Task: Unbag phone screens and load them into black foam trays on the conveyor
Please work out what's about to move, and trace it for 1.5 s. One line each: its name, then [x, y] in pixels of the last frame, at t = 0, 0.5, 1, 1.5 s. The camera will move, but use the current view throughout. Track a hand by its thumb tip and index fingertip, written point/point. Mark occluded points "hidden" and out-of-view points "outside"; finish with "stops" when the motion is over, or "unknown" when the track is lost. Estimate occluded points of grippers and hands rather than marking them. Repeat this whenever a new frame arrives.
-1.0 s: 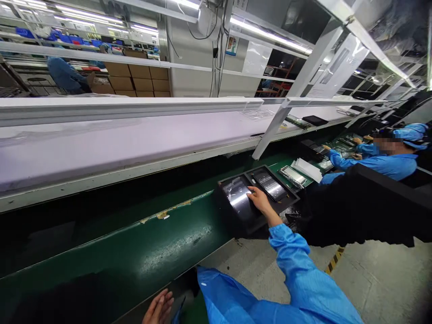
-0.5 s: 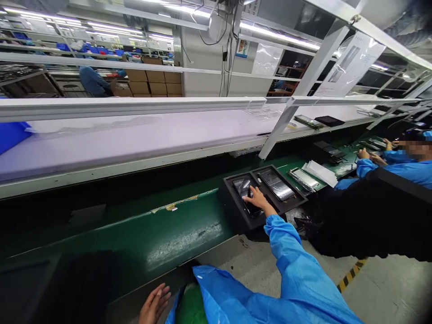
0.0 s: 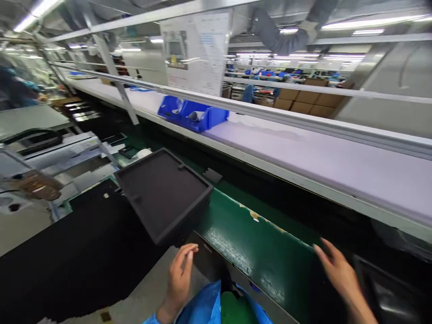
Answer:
black foam tray: [163, 193] [168, 181] [217, 244] outside
left hand: [193, 252]/[196, 248] [117, 280]/[128, 268] [47, 273]/[99, 245] [228, 304]/[224, 274]

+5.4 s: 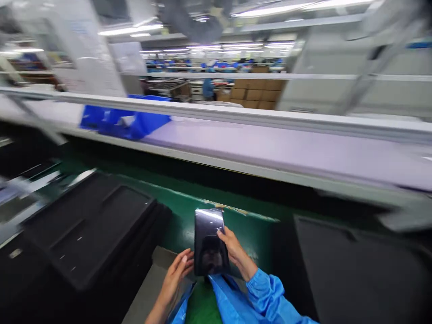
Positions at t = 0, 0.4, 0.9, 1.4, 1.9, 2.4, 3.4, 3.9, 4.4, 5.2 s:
glossy black screen: [211, 238] outside outside outside [419, 315] [412, 314] [416, 322] stops
left hand: [185, 257]/[191, 252] outside outside outside outside outside unknown

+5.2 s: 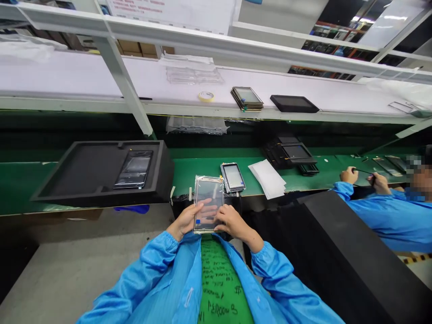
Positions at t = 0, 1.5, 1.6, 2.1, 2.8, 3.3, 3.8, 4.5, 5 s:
clear framed touch panel: [209, 204] [195, 216] [195, 216] [195, 220] [152, 212] [155, 235] [155, 232] [249, 146] [251, 94]
clear protective film: hidden hidden hidden [197, 220] [212, 225] [188, 215] [189, 212] hidden hidden
left hand: [203, 204]/[210, 200] [188, 223]/[196, 213] [188, 223]/[195, 214] [187, 228]/[195, 218] [156, 219]/[161, 220] [156, 239]/[160, 244] [154, 236]/[160, 240] [203, 205]/[207, 206] unknown
right hand: [213, 231]/[214, 223] [219, 190]/[220, 196] [220, 190]/[219, 196] [209, 200]/[212, 202] [221, 223]/[221, 227] [191, 215]/[190, 213] [193, 208]/[194, 206] [256, 154]/[260, 146] [256, 93]/[259, 96]

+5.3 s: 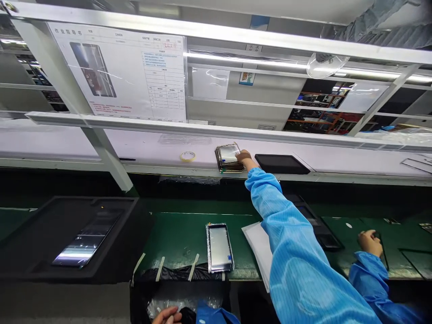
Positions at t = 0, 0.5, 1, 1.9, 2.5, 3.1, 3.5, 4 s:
clear framed touch panel: [219, 247] [219, 247] [217, 242] [217, 242] [151, 299] outside outside outside
clear protective film: hidden hidden hidden hidden hidden [136, 323] [200, 246] hidden
right hand: [232, 153]/[237, 156] [218, 213]/[217, 204] [214, 264]/[216, 248] [224, 246]/[225, 246] outside [142, 310]/[147, 314] [195, 268]/[204, 258] [148, 319]/[159, 313]

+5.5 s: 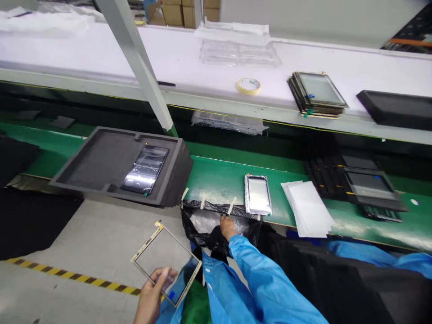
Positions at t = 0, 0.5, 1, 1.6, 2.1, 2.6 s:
clear framed touch panel: [167, 264] [234, 225] [337, 86] [320, 89] stops
left hand: [168, 269]/[170, 271] [223, 237]/[226, 231] unknown
right hand: [217, 223]/[217, 220] [249, 233]/[249, 215] [343, 92]/[350, 89] [348, 101]/[349, 93] [251, 212]/[255, 199] [252, 205]/[255, 197]

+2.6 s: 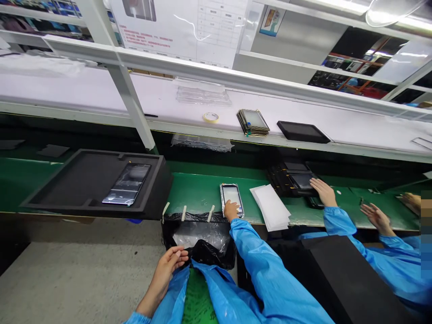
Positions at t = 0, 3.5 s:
left hand: [182, 249]/[184, 249] [228, 206]/[228, 207]

